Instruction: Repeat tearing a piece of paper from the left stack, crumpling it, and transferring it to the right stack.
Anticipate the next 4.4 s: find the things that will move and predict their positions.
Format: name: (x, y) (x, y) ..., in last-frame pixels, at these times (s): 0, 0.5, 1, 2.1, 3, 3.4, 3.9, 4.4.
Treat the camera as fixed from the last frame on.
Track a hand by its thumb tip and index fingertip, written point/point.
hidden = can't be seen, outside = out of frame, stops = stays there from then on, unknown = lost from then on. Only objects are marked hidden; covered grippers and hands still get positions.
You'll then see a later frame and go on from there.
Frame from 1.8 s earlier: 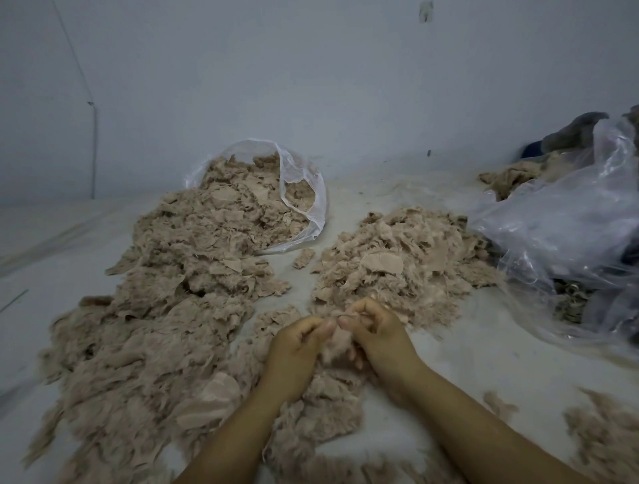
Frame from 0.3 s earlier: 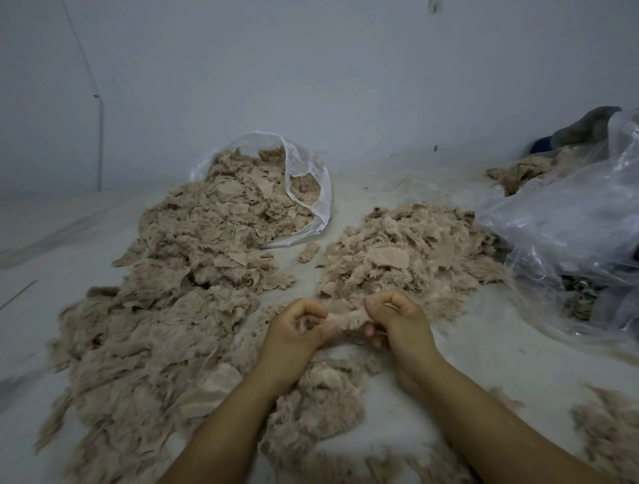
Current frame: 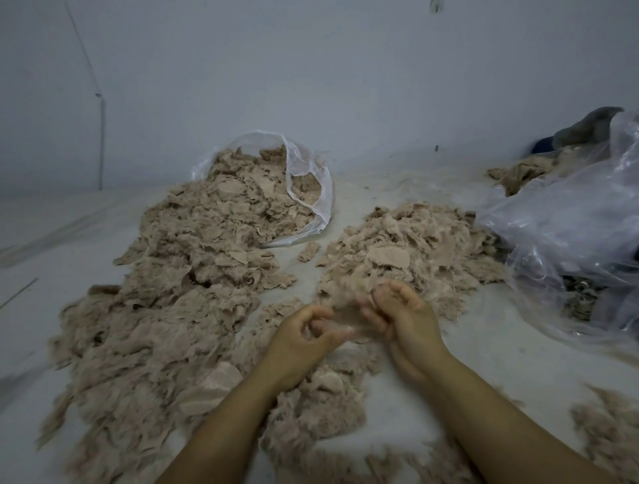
clump of beige paper scraps: (315, 407) (307, 393) (302, 398) (307, 405) (312, 414) (298, 404) (299, 399) (301, 398)
beige paper piece: hidden hidden hidden hidden (336, 356) (360, 311) (354, 320) hidden
left hand: (355, 330)/(339, 314) (336, 348)/(334, 344) (333, 334)/(316, 356) (339, 345)/(334, 348) (338, 321)/(343, 335) (305, 296)/(312, 320) (306, 300)/(306, 305) (325, 320)/(324, 336)
right hand: (370, 289)/(369, 281) (352, 336)/(350, 345) (339, 338)/(347, 335) (353, 314)/(360, 325) (333, 334)/(341, 342) (371, 295)/(373, 299) (311, 369)/(324, 368) (344, 343)/(338, 323)

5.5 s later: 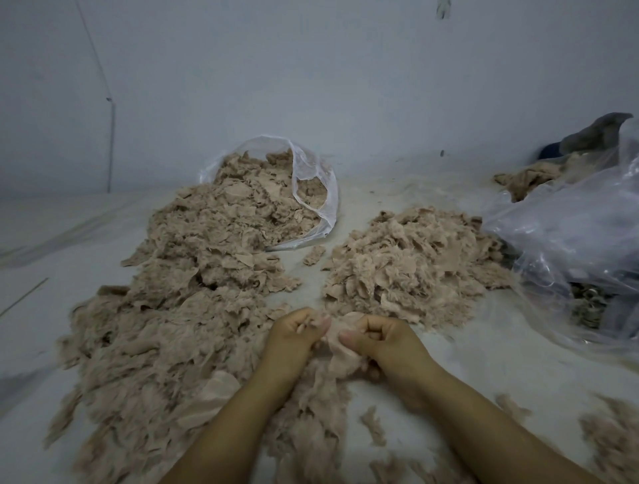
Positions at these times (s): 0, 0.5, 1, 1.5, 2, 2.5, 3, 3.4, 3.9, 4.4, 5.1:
clump of beige paper scraps: (315, 409) (316, 393) (320, 376) (319, 366) (327, 372) (297, 381) (300, 384) (292, 381) (303, 372) (295, 386) (298, 401)
beige paper piece: (343, 345) (362, 329) hidden hidden hidden hidden hidden hidden hidden hidden hidden
round flat beige paper piece: hidden hidden hidden hidden hidden (350, 360) (349, 354) (368, 341) (376, 288) stops
left hand: (330, 315)/(324, 333) (338, 334)/(325, 351) (331, 313)/(324, 334) (326, 322)/(326, 334) (347, 363)/(345, 353) (337, 346)/(335, 343) (340, 333)/(341, 335) (320, 316)/(308, 331) (315, 313)/(318, 316) (291, 304)/(291, 319) (337, 347)/(333, 340)
right hand: (335, 336)/(346, 346) (373, 303)/(373, 310) (329, 354)/(335, 347) (344, 332)/(355, 345) (350, 338)/(350, 343) (338, 342)/(340, 344) (344, 333)/(344, 321) (357, 322)/(360, 316) (330, 340)/(342, 320) (357, 322)/(371, 348) (358, 317)/(361, 328)

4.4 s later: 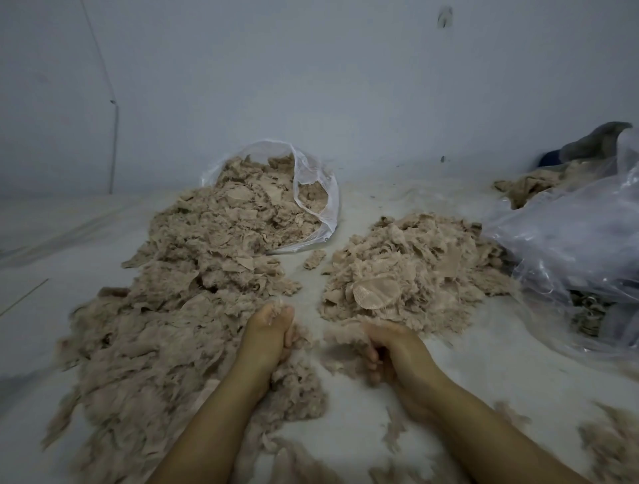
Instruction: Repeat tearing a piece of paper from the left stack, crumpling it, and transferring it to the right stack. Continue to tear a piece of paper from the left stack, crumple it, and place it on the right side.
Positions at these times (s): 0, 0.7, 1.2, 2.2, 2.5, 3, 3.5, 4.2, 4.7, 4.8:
clump of beige paper scraps: (295, 389) (297, 404) (297, 399) (298, 400) (299, 399) (294, 404) (302, 408) (307, 400) (303, 399) (303, 396)
beige paper piece: hidden hidden hidden hidden hidden (315, 340) (322, 356) (325, 347) (356, 288) (378, 256)
left hand: (292, 307)/(291, 322) (337, 350)/(333, 343) (304, 311)/(308, 320) (328, 329)/(331, 334) (326, 321)/(330, 330) (318, 316)/(320, 328) (330, 315)/(327, 340) (304, 299)/(309, 321) (310, 315)/(315, 318) (301, 305)/(310, 311)
right hand: (356, 326)/(370, 352) (358, 321)/(361, 332) (361, 316)/(364, 329) (321, 337)/(327, 336) (325, 341)/(326, 332) (336, 339)/(345, 370) (328, 345)/(335, 344) (333, 345)/(322, 345) (346, 303)/(361, 259) (356, 285)/(378, 241)

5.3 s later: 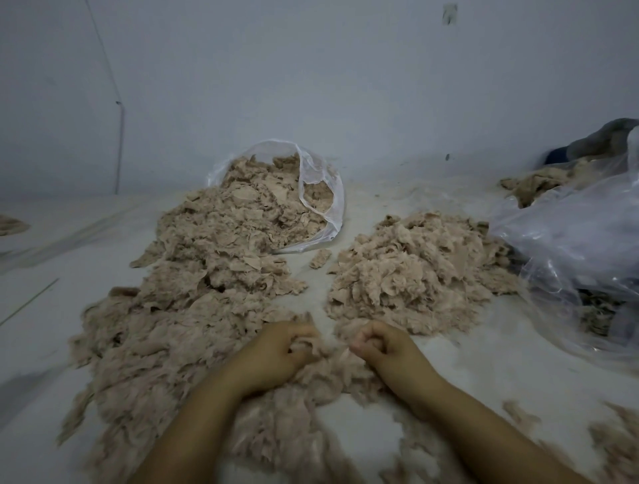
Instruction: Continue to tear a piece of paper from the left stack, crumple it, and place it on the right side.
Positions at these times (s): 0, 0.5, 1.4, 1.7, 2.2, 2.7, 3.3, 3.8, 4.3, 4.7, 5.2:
clump of beige paper scraps: (315, 389) (303, 416) (325, 410) (329, 424) (329, 424) (329, 424) (329, 424) (299, 424) (289, 421) (302, 408) (299, 416)
beige paper piece: hidden hidden (339, 340) (320, 341) (336, 351) (351, 344) (341, 337) hidden hidden hidden hidden
beige paper piece: hidden hidden hidden hidden hidden hidden hidden hidden (318, 355) (324, 346) (333, 349)
left hand: (325, 352)/(332, 346) (356, 382)/(340, 371) (341, 317)/(349, 332) (314, 305)/(325, 316) (338, 314)/(348, 335) (336, 313)/(332, 342) (336, 315)/(334, 332) (312, 409)/(325, 370) (329, 336)/(324, 334) (310, 315)/(315, 333) (319, 310)/(316, 334)
right hand: (351, 342)/(358, 352) (353, 330)/(359, 337) (330, 357)/(343, 358) (327, 359)/(337, 370) (333, 339)/(348, 348) (353, 326)/(360, 332) (355, 348)/(339, 352) (333, 365)/(327, 367) (320, 355)/(330, 349) (348, 332)/(350, 342) (360, 320)/(363, 332)

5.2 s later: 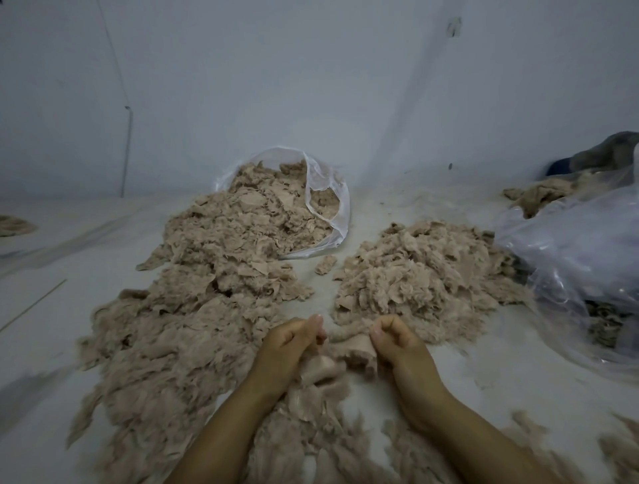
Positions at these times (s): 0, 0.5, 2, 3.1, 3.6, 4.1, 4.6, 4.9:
clump of beige paper scraps: (312, 419) (328, 419) (302, 446) stops
beige paper piece: (341, 354) (330, 338) (330, 355) (331, 350) (332, 356) (348, 342) hidden hidden
left hand: (328, 315)/(324, 339) (316, 301)/(324, 315) (330, 332)/(326, 318) (325, 325)/(324, 326) (334, 330)/(334, 331) (353, 338)/(349, 324) (314, 314)/(315, 336) (311, 357)/(314, 350)
right hand: (369, 326)/(371, 338) (348, 344)/(352, 337) (341, 341)/(342, 357) (343, 382)/(352, 409) (341, 353)/(356, 362) (361, 333)/(368, 352) (363, 324)/(353, 329) (336, 399)/(330, 402)

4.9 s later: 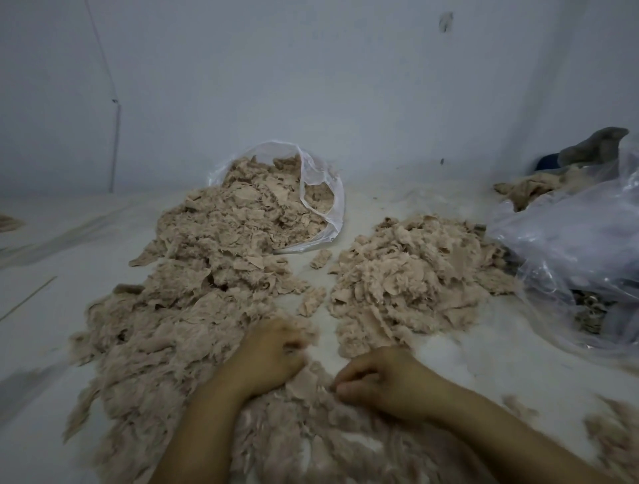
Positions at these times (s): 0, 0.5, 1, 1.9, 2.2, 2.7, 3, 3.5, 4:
clump of beige paper scraps: (305, 419) (305, 419) (299, 431) (304, 403) (322, 405) (322, 405) (322, 405) (316, 408) (314, 394)
heap of torn beige paper: (417, 277) (417, 277) (417, 277) (417, 277) (417, 277) (417, 277) (417, 277) (420, 270) (414, 257)
left hand: (308, 348)/(311, 341) (333, 364)/(332, 352) (344, 348)/(341, 360) (325, 355)/(313, 363) (362, 328)/(349, 307) (320, 316)/(323, 309) (346, 335)/(350, 318) (324, 377)/(328, 366) (359, 305)/(349, 284)
right hand: (334, 387)/(329, 390) (373, 369)/(355, 363) (347, 375)/(352, 346) (382, 327)/(384, 325) (370, 340)/(361, 337) (363, 359)/(362, 364) (356, 338)/(364, 346) (356, 323)/(352, 289) (366, 293)/(362, 273)

